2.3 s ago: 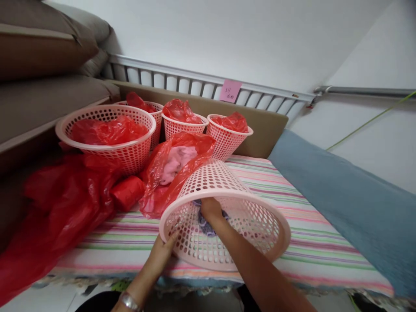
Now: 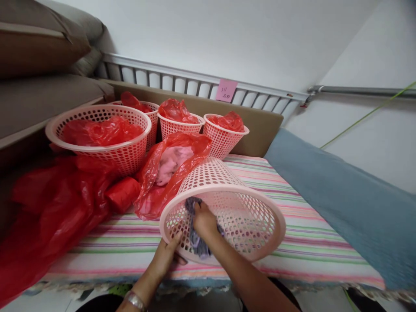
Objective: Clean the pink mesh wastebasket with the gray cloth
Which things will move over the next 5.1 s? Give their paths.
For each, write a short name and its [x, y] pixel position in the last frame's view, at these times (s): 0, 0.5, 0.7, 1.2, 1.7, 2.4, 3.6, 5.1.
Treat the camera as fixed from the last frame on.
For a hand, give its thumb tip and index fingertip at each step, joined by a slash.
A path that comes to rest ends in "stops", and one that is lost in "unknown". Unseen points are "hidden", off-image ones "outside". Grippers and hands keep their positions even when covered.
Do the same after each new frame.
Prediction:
gray cloth: [198, 232] [194, 266] [204, 254] [205, 213] [197, 265] hidden [198, 213] [196, 228]
left hand: [183, 230]/[185, 227] [173, 219]/[174, 213] [181, 225]/[180, 214] [183, 228]/[181, 216] [179, 225]/[178, 215] [173, 224]/[173, 213] stops
right hand: [198, 215]/[195, 207] [199, 260]/[191, 246] [205, 233]/[200, 222] [200, 192]/[198, 184] [199, 248]/[193, 235] unknown

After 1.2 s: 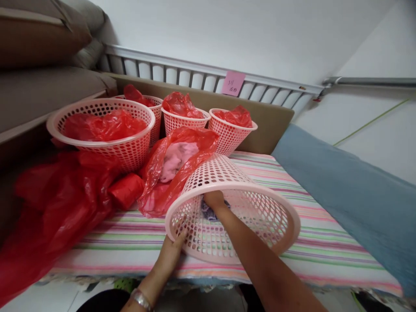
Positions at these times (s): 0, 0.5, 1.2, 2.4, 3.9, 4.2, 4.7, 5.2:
pink mesh wastebasket: [229, 211] [226, 214] [223, 209] [224, 211] [224, 219] [222, 217] [228, 210] [216, 211]
gray cloth: [210, 211] [202, 264] hidden [203, 210] [201, 226] [193, 262] [205, 209] [199, 236]
left hand: [188, 226]/[186, 214] [184, 224]/[183, 213] [178, 222]/[178, 210] [178, 221]/[179, 211] [176, 221]/[177, 212] [179, 225]/[180, 215] [182, 225]/[180, 215] [183, 228]/[178, 217]
right hand: [206, 190]/[203, 182] [204, 247]/[198, 233] unknown

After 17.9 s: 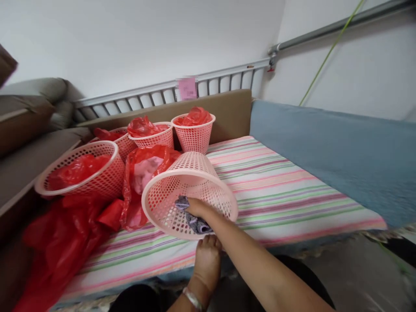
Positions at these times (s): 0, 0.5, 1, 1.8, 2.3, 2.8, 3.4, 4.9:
pink mesh wastebasket: [190, 197] [195, 200] [200, 204] [200, 201] [190, 208] [196, 204] [192, 207] [191, 205]
gray cloth: hidden hidden [200, 236] [189, 213] [185, 244] [193, 206] [186, 249] [185, 234]
left hand: [217, 249]/[223, 242] [175, 238]/[173, 242] [173, 224]/[175, 218] [175, 224]/[177, 221] [156, 221]/[163, 216] [161, 222]/[169, 217] [158, 223]/[166, 217] [161, 224]/[169, 220]

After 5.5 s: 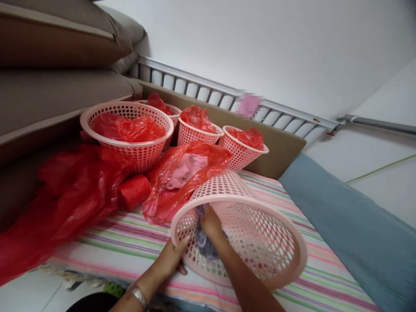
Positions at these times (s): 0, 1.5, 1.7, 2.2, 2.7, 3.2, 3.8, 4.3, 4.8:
pink mesh wastebasket: [236, 231] [230, 236] [237, 241] [238, 236] [231, 237] [236, 236] [232, 234] [234, 237] [237, 232]
gray cloth: [204, 239] [196, 265] [196, 274] [207, 224] [195, 273] [205, 240] [199, 257] [204, 260] [209, 227]
left hand: [192, 235]/[195, 237] [184, 231]/[186, 220] [187, 235]/[190, 226] [188, 234]/[190, 228] [187, 232]/[188, 225] [190, 232]/[191, 220] stops
right hand: [204, 215]/[203, 205] [201, 248]/[197, 230] [202, 275]/[195, 249] [208, 198]/[206, 194] [198, 261]/[193, 242] [209, 220]/[207, 212] [200, 235]/[198, 221] [207, 238]/[203, 228] [206, 202]/[205, 197]

